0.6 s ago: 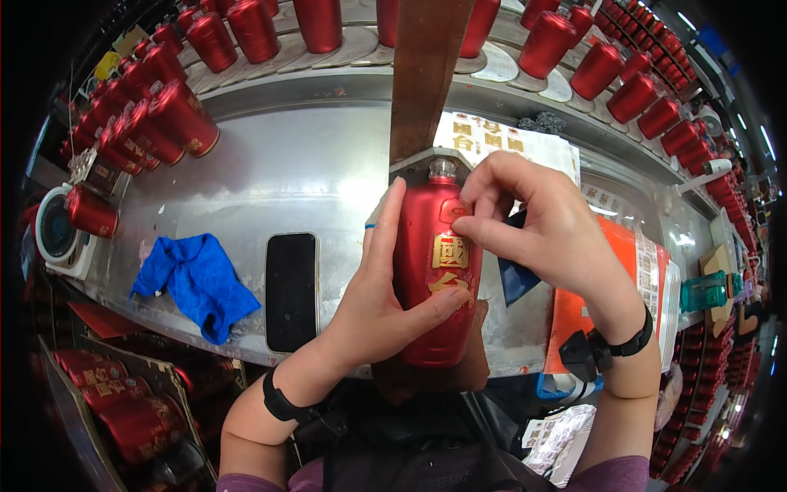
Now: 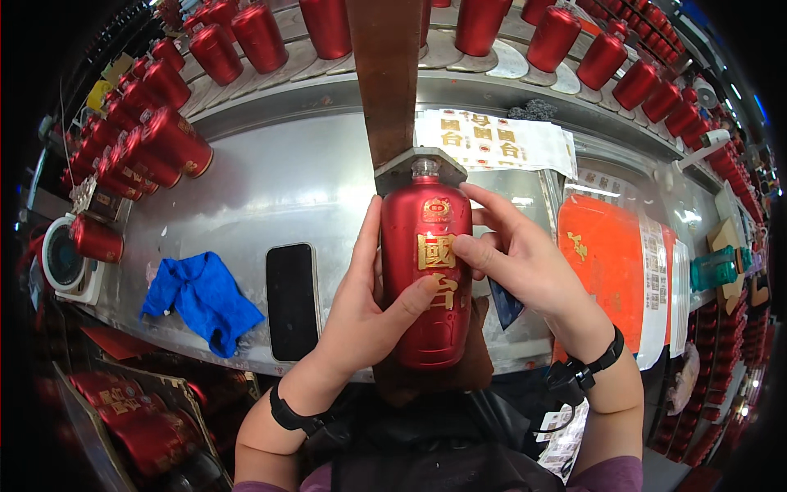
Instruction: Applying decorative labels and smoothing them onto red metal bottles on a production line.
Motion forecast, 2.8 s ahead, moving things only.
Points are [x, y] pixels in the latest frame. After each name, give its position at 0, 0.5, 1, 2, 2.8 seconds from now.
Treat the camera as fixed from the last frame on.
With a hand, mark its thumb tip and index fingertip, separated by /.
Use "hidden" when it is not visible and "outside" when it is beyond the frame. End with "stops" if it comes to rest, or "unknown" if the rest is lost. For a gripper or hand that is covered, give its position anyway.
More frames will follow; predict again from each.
dark blue squeegee card: [505, 299] [500, 303] [496, 302] [494, 301] [507, 326]
left hand: [434, 280]/[380, 201] [438, 290]/[372, 202] [443, 298]/[370, 206] [425, 284]/[370, 207] [445, 285]/[400, 205]
right hand: [454, 244]/[463, 197] [440, 249]/[451, 198] [433, 255]/[444, 197] [437, 246]/[443, 198] [456, 294]/[457, 220]

